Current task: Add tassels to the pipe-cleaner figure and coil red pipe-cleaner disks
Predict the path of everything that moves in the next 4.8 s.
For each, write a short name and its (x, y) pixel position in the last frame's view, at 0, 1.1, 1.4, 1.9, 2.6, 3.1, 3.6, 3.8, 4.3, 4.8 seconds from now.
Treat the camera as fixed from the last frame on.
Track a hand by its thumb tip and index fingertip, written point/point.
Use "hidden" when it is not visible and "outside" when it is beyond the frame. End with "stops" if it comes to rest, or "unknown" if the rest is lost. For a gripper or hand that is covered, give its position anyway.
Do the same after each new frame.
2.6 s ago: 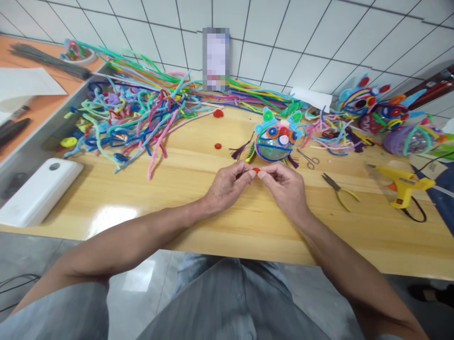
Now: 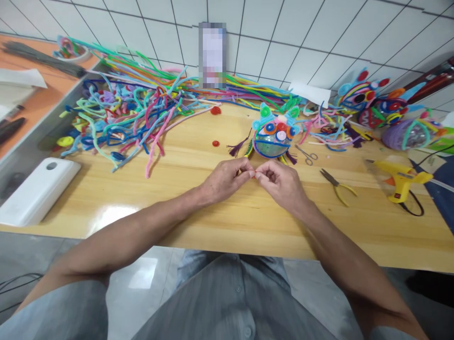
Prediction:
right hand: (258, 174)/(258, 178) (258, 170)/(255, 171) (257, 171)/(255, 173) (258, 171)/(255, 173) (257, 173)/(254, 177) (256, 171)/(256, 175) (254, 174)/(252, 172) (254, 174)/(257, 178) (255, 171)/(258, 168) (255, 169)/(251, 166)

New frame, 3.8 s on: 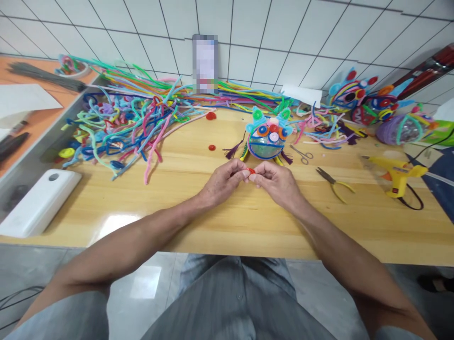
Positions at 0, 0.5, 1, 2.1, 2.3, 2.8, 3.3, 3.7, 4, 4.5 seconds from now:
right hand: (249, 175)/(252, 179) (250, 172)/(253, 169) (250, 170)/(246, 168) (249, 172)/(244, 169) (251, 172)/(246, 170) (250, 174)/(246, 168) (250, 172)/(250, 172) stops

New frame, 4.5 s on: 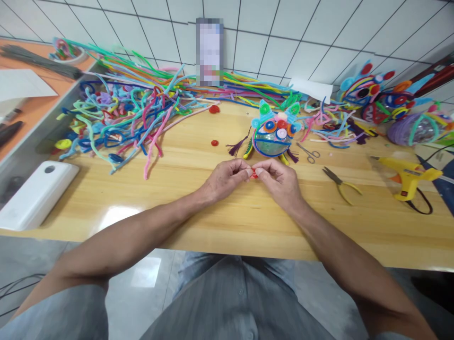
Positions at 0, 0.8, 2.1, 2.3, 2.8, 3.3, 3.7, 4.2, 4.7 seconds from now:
right hand: (257, 169)/(252, 171) (256, 171)/(253, 167) (257, 170)/(255, 169) (256, 170)/(253, 171) (259, 168)/(260, 175) (258, 170)/(258, 175) (256, 174)/(256, 179) (253, 174)/(255, 179) (253, 172)/(255, 170)

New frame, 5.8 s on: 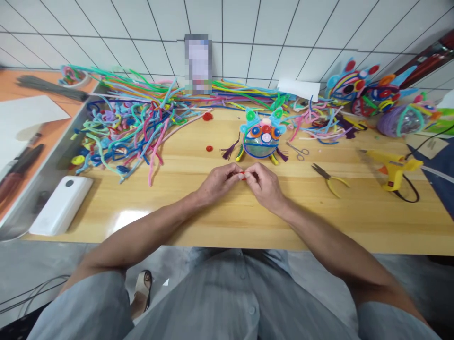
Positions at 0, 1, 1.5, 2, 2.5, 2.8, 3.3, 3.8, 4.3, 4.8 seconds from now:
red pipe-cleaner coil: (243, 174) (248, 177) (257, 174) (258, 177) stops
yellow hot glue gun: (391, 165) (390, 164) (393, 154) (307, 158) (300, 165) (297, 166) stops
left hand: (243, 176)/(240, 179) (251, 175)/(244, 181) (260, 172)/(253, 179) (258, 176)/(256, 183) stops
right hand: (246, 173)/(247, 180) (389, 168)/(406, 173) (370, 167)/(372, 167) (294, 169)/(297, 160) (293, 174)/(291, 166) (293, 176)/(290, 168) (294, 175)/(291, 169) stops

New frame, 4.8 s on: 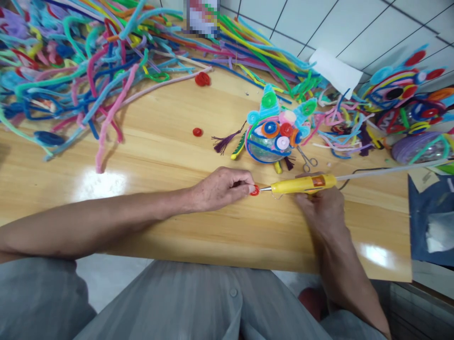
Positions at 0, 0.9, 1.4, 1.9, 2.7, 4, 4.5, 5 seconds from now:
yellow hot glue gun: (304, 184) (304, 183) (408, 171) (402, 181) (395, 192) stops
left hand: (255, 190)/(250, 197) (256, 191)/(252, 197) (255, 189)/(249, 195) (255, 191)/(247, 195) (256, 183)/(249, 187) (255, 184)/(248, 191) (254, 183)/(250, 190) (254, 184)/(253, 191)
right hand: (296, 190)/(293, 184) (296, 190)/(292, 181) (363, 173)/(363, 179) unknown

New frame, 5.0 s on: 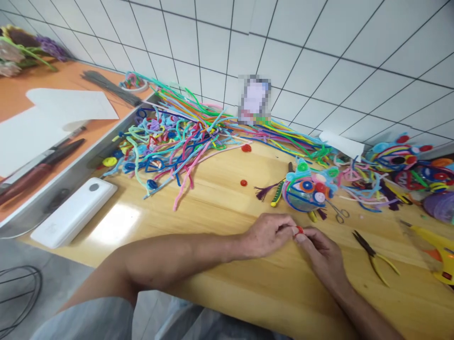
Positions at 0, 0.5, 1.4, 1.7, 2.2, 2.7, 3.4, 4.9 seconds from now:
red pipe-cleaner coil: (299, 230) (300, 230) (300, 230) (302, 232) (300, 233) (301, 235) (305, 241) (301, 236)
left hand: (297, 232)/(297, 238) (303, 235)/(296, 238) (306, 232)/(295, 234) (305, 234)/(300, 237) (304, 236)/(297, 241) (306, 239)/(301, 241) (301, 246)/(313, 246) (303, 241)/(299, 243)
right hand: (296, 235)/(294, 239) (298, 235)/(295, 239) (301, 235)/(300, 237) (300, 235)/(300, 245) (302, 237)/(300, 247) (303, 238)/(302, 248) (305, 243)/(297, 242) (302, 240)/(304, 252)

